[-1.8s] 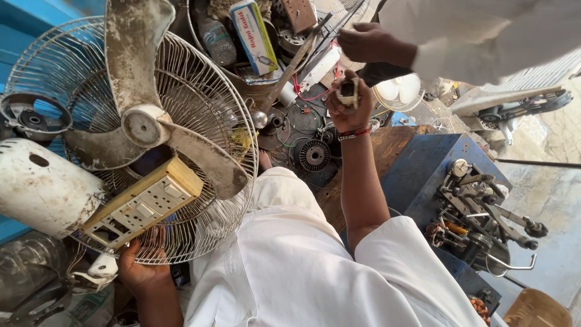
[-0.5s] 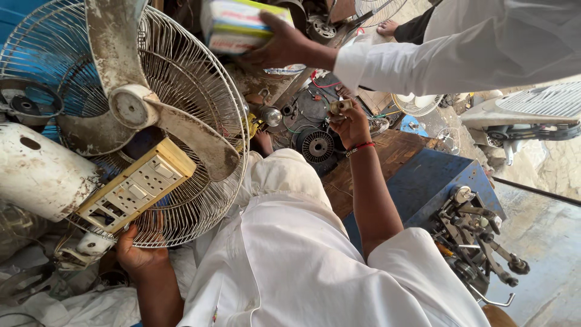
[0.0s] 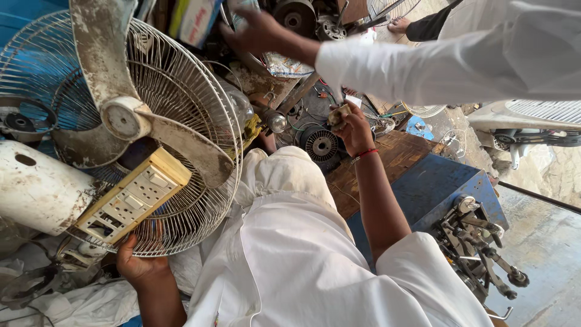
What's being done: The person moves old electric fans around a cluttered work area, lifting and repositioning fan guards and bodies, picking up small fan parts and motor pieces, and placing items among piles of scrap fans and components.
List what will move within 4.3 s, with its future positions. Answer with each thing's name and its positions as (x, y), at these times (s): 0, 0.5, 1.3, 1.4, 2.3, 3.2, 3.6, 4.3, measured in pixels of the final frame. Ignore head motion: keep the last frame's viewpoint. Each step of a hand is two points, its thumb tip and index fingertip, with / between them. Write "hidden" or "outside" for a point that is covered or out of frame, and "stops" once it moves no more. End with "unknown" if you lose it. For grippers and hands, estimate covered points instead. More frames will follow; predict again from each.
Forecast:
old white fan with wire guard and switchboard on it: (125, 132) (126, 133) (133, 136) (136, 136) (142, 143) (155, 144) (147, 144) (146, 150)
small beige plastic fan part: (338, 116) (313, 136) (307, 104) (285, 103) (271, 101) (152, 147) (161, 180) (161, 180)
left hand: (130, 238)/(126, 216) (131, 239)/(127, 216) (131, 238)/(125, 217) (130, 237)/(122, 219) (135, 241)/(130, 222) (140, 240)/(129, 222) (140, 240)/(132, 222) (143, 241)/(142, 228)
right hand: (345, 113)/(341, 99) (313, 128)/(305, 124) (317, 108)/(312, 88) (300, 113)/(293, 88) (273, 124)/(277, 91) (191, 180)/(178, 144) (231, 136)/(238, 98) (229, 142)/(225, 104)

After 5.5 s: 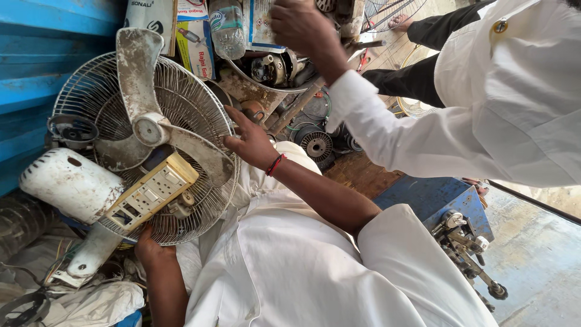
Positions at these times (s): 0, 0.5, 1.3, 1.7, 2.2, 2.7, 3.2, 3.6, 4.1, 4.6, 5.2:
blue-and-white packet with brown board: (263, 25) (263, 25) (263, 25) (263, 25) (263, 25) (263, 25) (263, 25) (269, 28) (267, 27) (300, 35) (254, 114)
right hand: (226, 140)/(227, 106) (217, 144)/(227, 108) (232, 142)/(233, 117) (236, 150)/(232, 130) (234, 153)/(229, 133) (235, 160)/(229, 140) (254, 129)/(248, 114) (279, 10)/(299, 2) (252, 15)/(268, 1) (295, 54)/(300, 40) (256, 130)/(260, 112)

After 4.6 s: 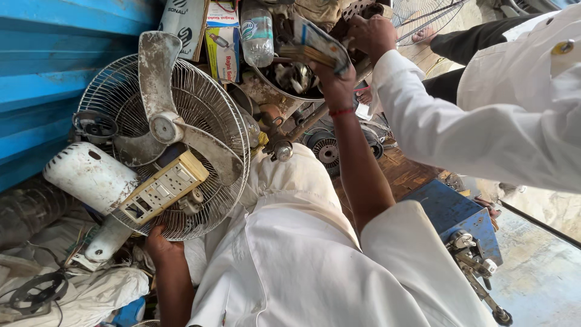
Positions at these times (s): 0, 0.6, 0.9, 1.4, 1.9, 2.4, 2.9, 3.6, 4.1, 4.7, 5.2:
old white fan with wire guard and switchboard on it: (165, 144) (158, 139) (155, 139) (145, 142) (146, 142) (152, 141) (152, 142) (148, 141) stops
blue-and-white packet with brown board: (316, 45) (267, 122) (269, 110) (237, 107) (236, 81) (237, 78) (235, 85) (226, 82) stops
left hand: (162, 221)/(158, 208) (158, 221)/(154, 209) (155, 219)/(151, 209) (148, 224)/(146, 212) (148, 224)/(148, 212) (153, 221)/(152, 209) (152, 220)/(151, 210) (150, 222)/(148, 213) stops
right hand: (311, 63)/(317, 49) (267, 136)/(272, 118) (266, 125)/(275, 105) (250, 125)/(246, 106) (233, 88)/(240, 81) (236, 86)/(241, 77) (240, 95)/(241, 84) (232, 93)/(234, 82) stops

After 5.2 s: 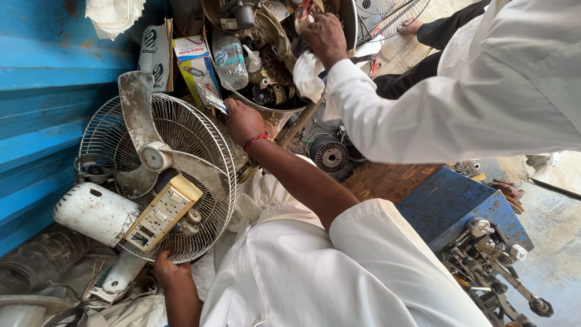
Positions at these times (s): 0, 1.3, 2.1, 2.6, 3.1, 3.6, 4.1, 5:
old white fan with wire guard and switchboard on it: (156, 173) (154, 173) (177, 162) (192, 142) (189, 143) (195, 139) (191, 143) (186, 154)
blue-and-white packet with brown board: (213, 101) (211, 102) (227, 99) (196, 104) (137, 147) (121, 176) stops
left hand: (168, 246)/(167, 237) (167, 248)/(167, 238) (181, 234)/(176, 223) (191, 216)/(180, 208) (194, 212)/(183, 204) (196, 214)/(181, 205) (194, 219)/(183, 210) (191, 227)/(182, 218)
right hand: (225, 114)/(225, 101) (227, 116)/(219, 105) (242, 104)/(245, 90) (245, 76)/(249, 63) (166, 118)/(167, 106) (204, 153)/(200, 143) (302, 102)/(299, 98) (293, 102)/(288, 96)

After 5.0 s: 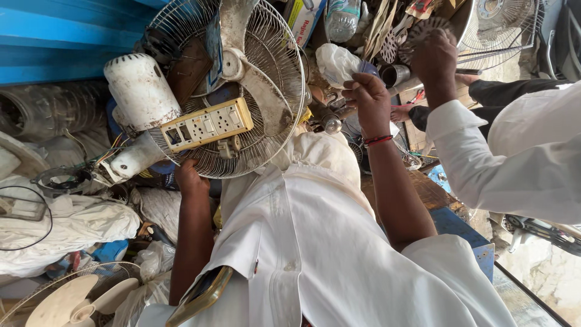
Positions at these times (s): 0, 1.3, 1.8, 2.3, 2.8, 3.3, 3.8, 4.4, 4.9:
old white fan with wire guard and switchboard on it: (224, 85) (198, 90) (207, 89) (203, 91) (199, 95) (205, 105) (206, 109) (216, 107) (220, 106)
clear plastic water bottle: (342, 18) outside (411, 16) (451, 36) (436, 4) stops
left hand: (196, 157)/(191, 144) (179, 167)/(176, 152) (186, 166)/(183, 157) (184, 169)/(181, 157) (181, 174)/(177, 160) (186, 183)/(182, 174) (189, 189)/(183, 175) (194, 187)/(188, 173) (198, 187)/(193, 173)
right hand: (356, 85)/(353, 78) (335, 23)/outside (426, 27)/(453, 11) (458, 60)/(490, 57) (349, 47)/(346, 34) (348, 45)/(356, 43) (333, 32)/(344, 33) (340, 36)/(338, 27) (347, 42)/(351, 36)

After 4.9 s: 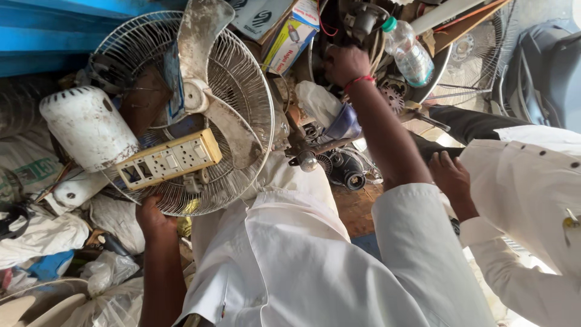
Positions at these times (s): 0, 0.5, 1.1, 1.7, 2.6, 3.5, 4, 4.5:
old white fan with wire guard and switchboard on it: (186, 111) (182, 108) (178, 104) (191, 110) (190, 113) (190, 115) (187, 119) (178, 120)
small dirty motor piece: hidden (361, 66) (377, 90) hidden hidden hidden hidden hidden
dirty brown rag: (377, 53) (377, 53) (377, 53) (377, 53) (399, 48) (412, 44) (416, 57) (420, 68)
left hand: (159, 197)/(154, 181) (156, 193)/(152, 175) (153, 191)/(149, 173) (165, 197)/(156, 178) (167, 201)/(158, 179) (167, 205)/(157, 185) (163, 207)/(154, 186) (156, 209)/(150, 185)
right hand: (323, 64)/(328, 57) (378, 68)/(374, 66) (380, 98)/(394, 78) (333, 70)/(333, 68) (397, 87)/(396, 79) (378, 71)/(376, 67) (400, 62)/(395, 57) (387, 69)/(379, 61)

